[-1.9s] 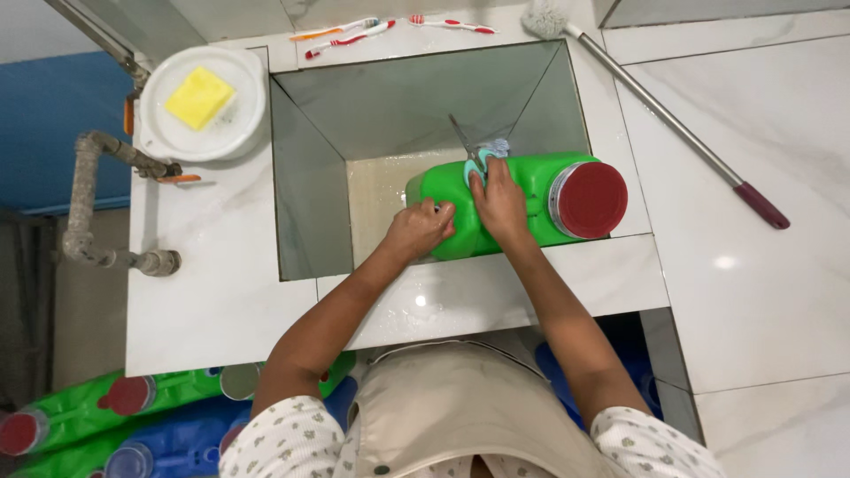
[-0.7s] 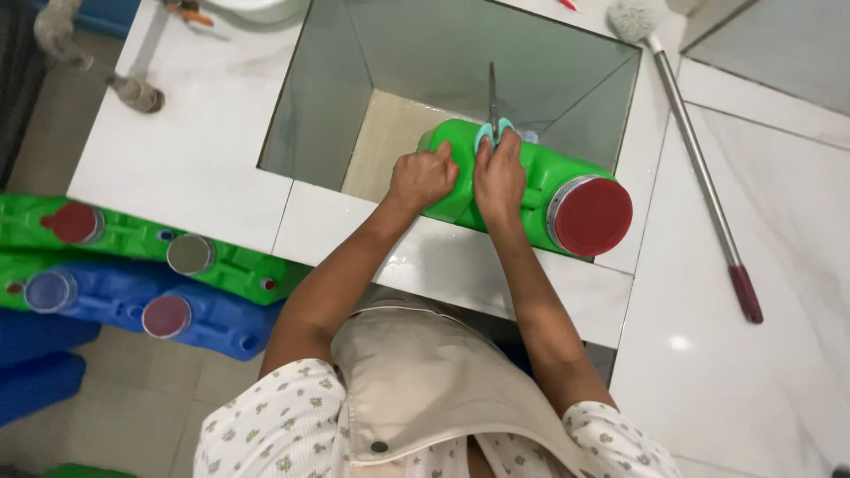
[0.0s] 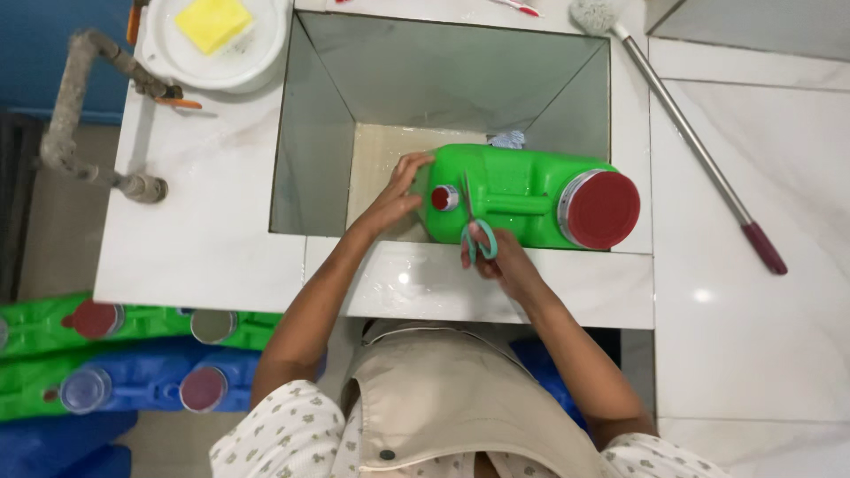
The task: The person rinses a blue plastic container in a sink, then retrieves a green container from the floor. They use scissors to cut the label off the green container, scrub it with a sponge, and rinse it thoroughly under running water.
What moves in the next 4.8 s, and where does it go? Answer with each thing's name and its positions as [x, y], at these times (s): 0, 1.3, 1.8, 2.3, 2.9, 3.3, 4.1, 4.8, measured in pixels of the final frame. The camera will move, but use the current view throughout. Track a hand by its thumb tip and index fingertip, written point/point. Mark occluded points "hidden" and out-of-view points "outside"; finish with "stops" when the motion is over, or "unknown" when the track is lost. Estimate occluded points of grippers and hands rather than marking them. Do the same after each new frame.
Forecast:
teal-handled scissors: [474, 226] [527, 143] [527, 139] [521, 141] [521, 148] [520, 147] [518, 142] [518, 138]
small red cap: [442, 198] [463, 194] [450, 203] [450, 203] [450, 203] [450, 203] hidden hidden
short white plastic seal: [454, 198] [484, 198] [470, 187] [475, 197] [419, 167] [381, 165] [489, 133] hidden
left hand: [421, 207]/[433, 163] [468, 182]/[465, 181] [463, 177]/[465, 190] [454, 209]/[450, 211] [409, 136]/[420, 138] [390, 176]/[387, 188] [451, 192]/[442, 188] [446, 176]/[436, 175]
right hand: [475, 226]/[468, 251] [515, 143]/[529, 163] [516, 143]/[529, 163] [508, 148]/[522, 166] [515, 163]/[528, 170] [515, 164]/[528, 169] [513, 156]/[528, 160] [513, 150]/[526, 158]

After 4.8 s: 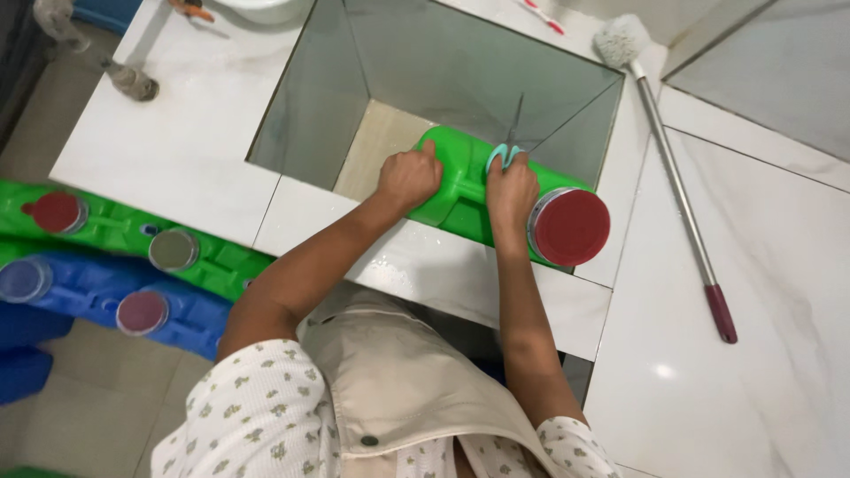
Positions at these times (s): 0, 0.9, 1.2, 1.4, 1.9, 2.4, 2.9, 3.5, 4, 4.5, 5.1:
green plastic jerrycan: [491, 193] [489, 193] [480, 189] [480, 186] [472, 179] [470, 187] [379, 166] [368, 161] [383, 158] [369, 160] [369, 160]
teal-handled scissors: [509, 142] [507, 144] [513, 146] [475, 184] [506, 187] [578, 210] [428, 182] [449, 80] [417, 119] [505, 170] [544, 226]
large red lid: [571, 227] [571, 227] [571, 227] [571, 227] [571, 227] [532, 212] [399, 173] [388, 170] [389, 170] [435, 143] [525, 199]
small red cap: hidden hidden [409, 173] [414, 169] [350, 104] [268, 105] [185, 106] stops
wide white printed seal band: [533, 223] [533, 223] [533, 223] [533, 223] [533, 223] [533, 223] [480, 206] [422, 186] [431, 151] [439, 114] [511, 185]
left hand: [434, 162]/[426, 159] [424, 187]/[421, 174] [415, 150]/[401, 166] [431, 174]/[422, 140] [372, 112]/[371, 92] [246, 85]/[206, 79] [391, 137]/[400, 126] [396, 153]/[387, 122] [392, 142]/[376, 133] [433, 133]/[422, 115] [518, 202]/[522, 169]
right hand: [501, 151]/[512, 163] [493, 156]/[506, 171] [491, 159]/[507, 172] [465, 189]/[483, 203] [496, 188]/[501, 194] [563, 202]/[579, 204] [406, 176]/[432, 156] [446, 71]/[441, 63] [403, 118]/[416, 114] [505, 175]/[481, 183] [543, 228]/[523, 241]

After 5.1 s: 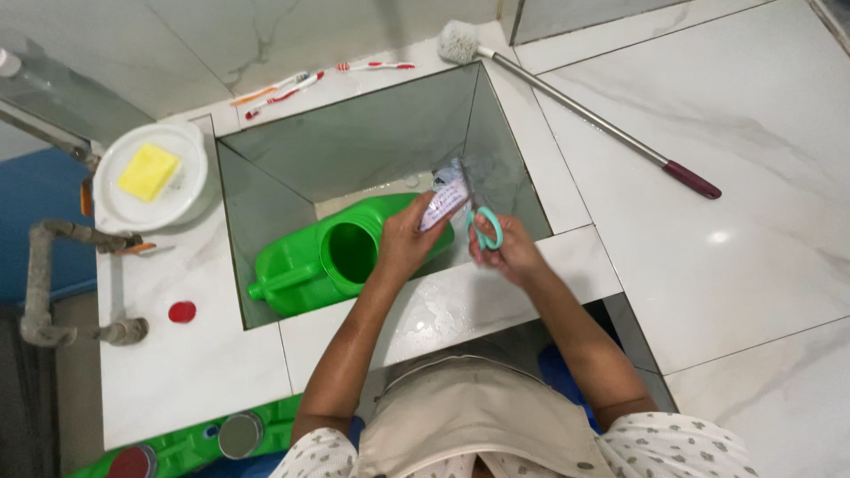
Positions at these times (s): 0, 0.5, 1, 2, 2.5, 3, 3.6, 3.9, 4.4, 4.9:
green plastic jerrycan: [345, 256] [345, 256] [345, 256] [345, 256] [352, 258] [298, 239] [251, 264] stops
teal-handled scissors: [479, 215] [464, 218] [504, 123] [484, 114] [507, 149] [463, 168] [450, 148] [447, 147] [421, 161] [431, 174]
large red lid: [442, 208] [445, 225] [449, 212] [170, 276] [148, 271] stops
wide white printed seal band: [444, 202] [434, 201] [467, 162] [470, 196] stops
left hand: [445, 213]/[430, 188] [448, 217]/[436, 196] [437, 223]/[422, 211] [159, 296]/[154, 289] [238, 283]/[217, 256] [187, 259]/[171, 253] [87, 268]/[99, 292] [89, 279]/[90, 302] [93, 281]/[99, 299] [88, 288]/[91, 317]
right hand: [478, 217]/[474, 236] [468, 215]/[467, 199] [491, 125]/[497, 119] [497, 132]/[513, 130] [521, 163]/[531, 165] [478, 188]/[479, 164] [462, 171]/[448, 151] [463, 164]/[446, 149] [431, 164]/[423, 159] [451, 194]/[454, 177]

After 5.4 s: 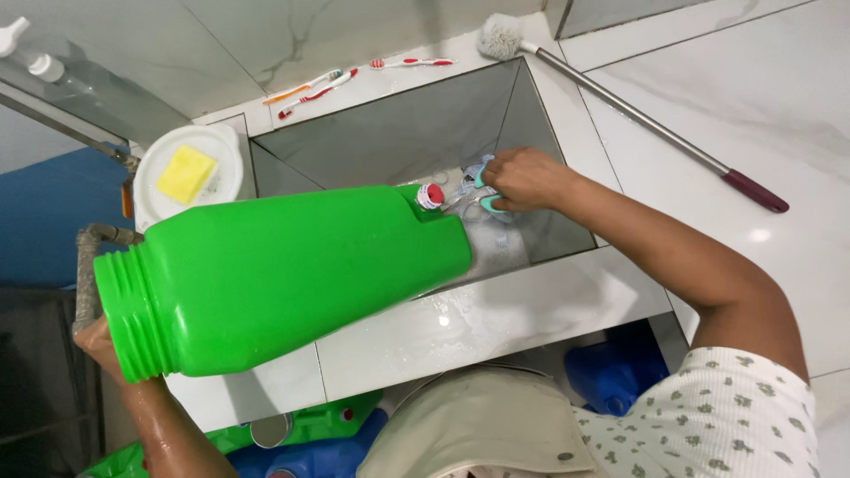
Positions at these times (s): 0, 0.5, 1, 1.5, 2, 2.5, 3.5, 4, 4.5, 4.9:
green plastic jerrycan: [292, 276] [291, 270] [319, 266] [341, 254] [381, 225] [391, 201] [389, 206] [393, 206] [414, 204] [392, 191]
teal-handled scissors: [474, 194] [483, 195] [436, 175] [457, 155] [562, 127] [594, 122] stops
yellow sponge: [186, 174] [186, 174] [186, 174] [186, 174] [186, 174] [211, 169] [370, 180] [409, 97] [407, 162] [400, 198]
left hand: [141, 298]/[139, 323] [140, 297]/[134, 289] [199, 297]/[178, 299] [236, 273]/[221, 276] [338, 227]/[325, 226] [355, 217]/[336, 210] [360, 197]/[345, 200] [375, 199]/[359, 194] [417, 192]/[393, 188] [366, 169]/[354, 181]
right hand: [497, 203]/[501, 183] [501, 213]/[507, 189] [440, 193]/[445, 184] [457, 165]/[468, 163] [568, 133]/[571, 131] [218, 172]/[162, 169] [371, 173]/[358, 157] [405, 104]/[406, 92] [406, 162]/[401, 155] [399, 212]/[391, 196]

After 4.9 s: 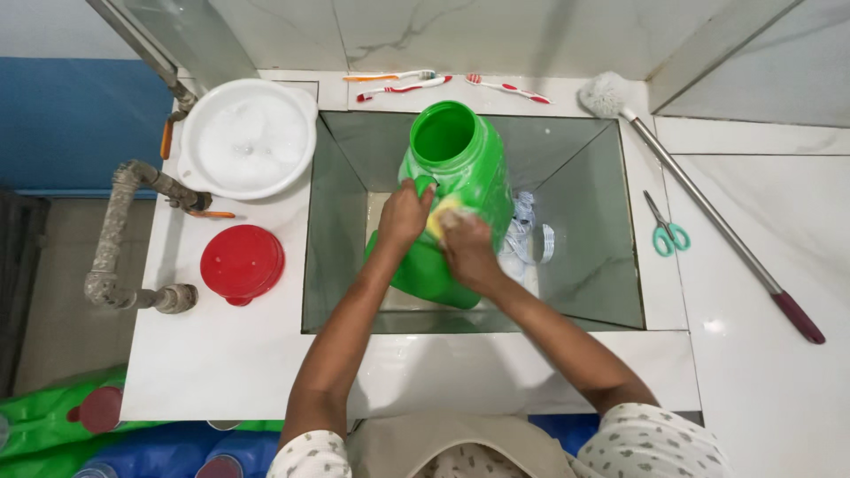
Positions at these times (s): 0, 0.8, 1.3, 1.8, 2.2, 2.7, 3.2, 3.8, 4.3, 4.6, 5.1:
green plastic jerrycan: [445, 212] [421, 200] [405, 219] [408, 214] [412, 213] [429, 215] [457, 218] [462, 217] [451, 221] [443, 227] [423, 220]
yellow sponge: [445, 218] [411, 270] [419, 195] [450, 171] [419, 160] [426, 137] [509, 178] [521, 159] [486, 149] [464, 153] [473, 163]
left hand: [434, 186]/[413, 190] [377, 172]/[368, 182] [347, 200]/[344, 213] [350, 197]/[345, 210] [352, 195]/[343, 209] [376, 198]/[366, 210] [441, 200]/[429, 206] [447, 193]/[438, 166] [435, 195]/[427, 170] [425, 215]/[415, 192] [378, 182]/[369, 172]
right hand: [445, 236]/[443, 218] [419, 293]/[408, 286] [423, 211]/[421, 193] [453, 178]/[459, 163] [421, 178]/[425, 155] [432, 162]/[441, 142] [519, 175]/[508, 181] [504, 169]/[521, 151] [481, 154]/[493, 137] [477, 163]/[474, 159] [479, 163]/[485, 160]

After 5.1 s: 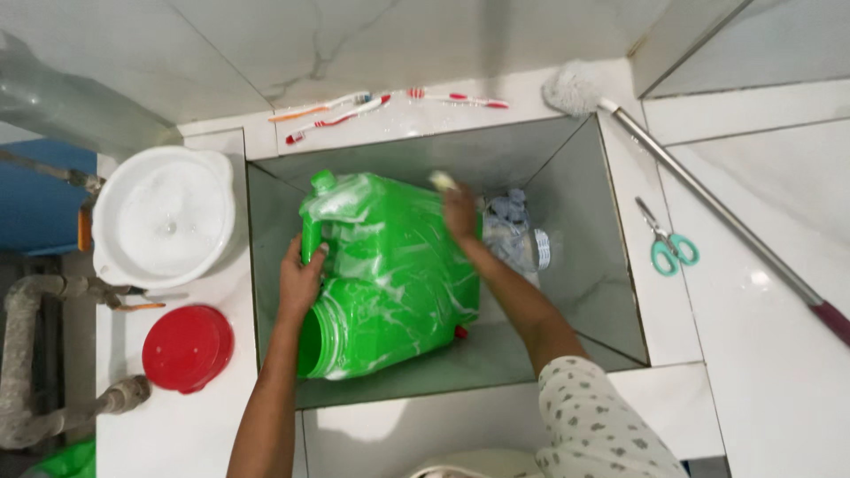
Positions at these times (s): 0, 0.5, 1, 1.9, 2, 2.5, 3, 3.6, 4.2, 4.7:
green plastic jerrycan: [388, 276] [394, 262] [404, 259] [413, 272] [410, 273] [375, 283] [381, 274] [384, 272] [394, 265] [432, 282]
yellow sponge: [444, 183] [428, 219] [405, 269] [437, 181] [407, 173] [396, 199] [409, 194] [454, 284] [383, 181] [476, 170]
left hand: [326, 249]/[318, 234] [353, 229]/[336, 206] [361, 215]/[341, 190] [357, 268]/[325, 268] [346, 263]/[322, 276] [301, 271]/[303, 294] [308, 272]/[312, 298] [312, 263]/[315, 285] [351, 252]/[344, 264] [424, 267]/[404, 263]
right hand: [449, 185]/[455, 179] [365, 256]/[362, 241] [413, 296]/[398, 264] [453, 197]/[459, 176] [431, 188]/[438, 164] [395, 212]/[402, 191] [408, 212]/[412, 194] [433, 292]/[436, 268] [391, 199]/[383, 176] [494, 174]/[474, 165]

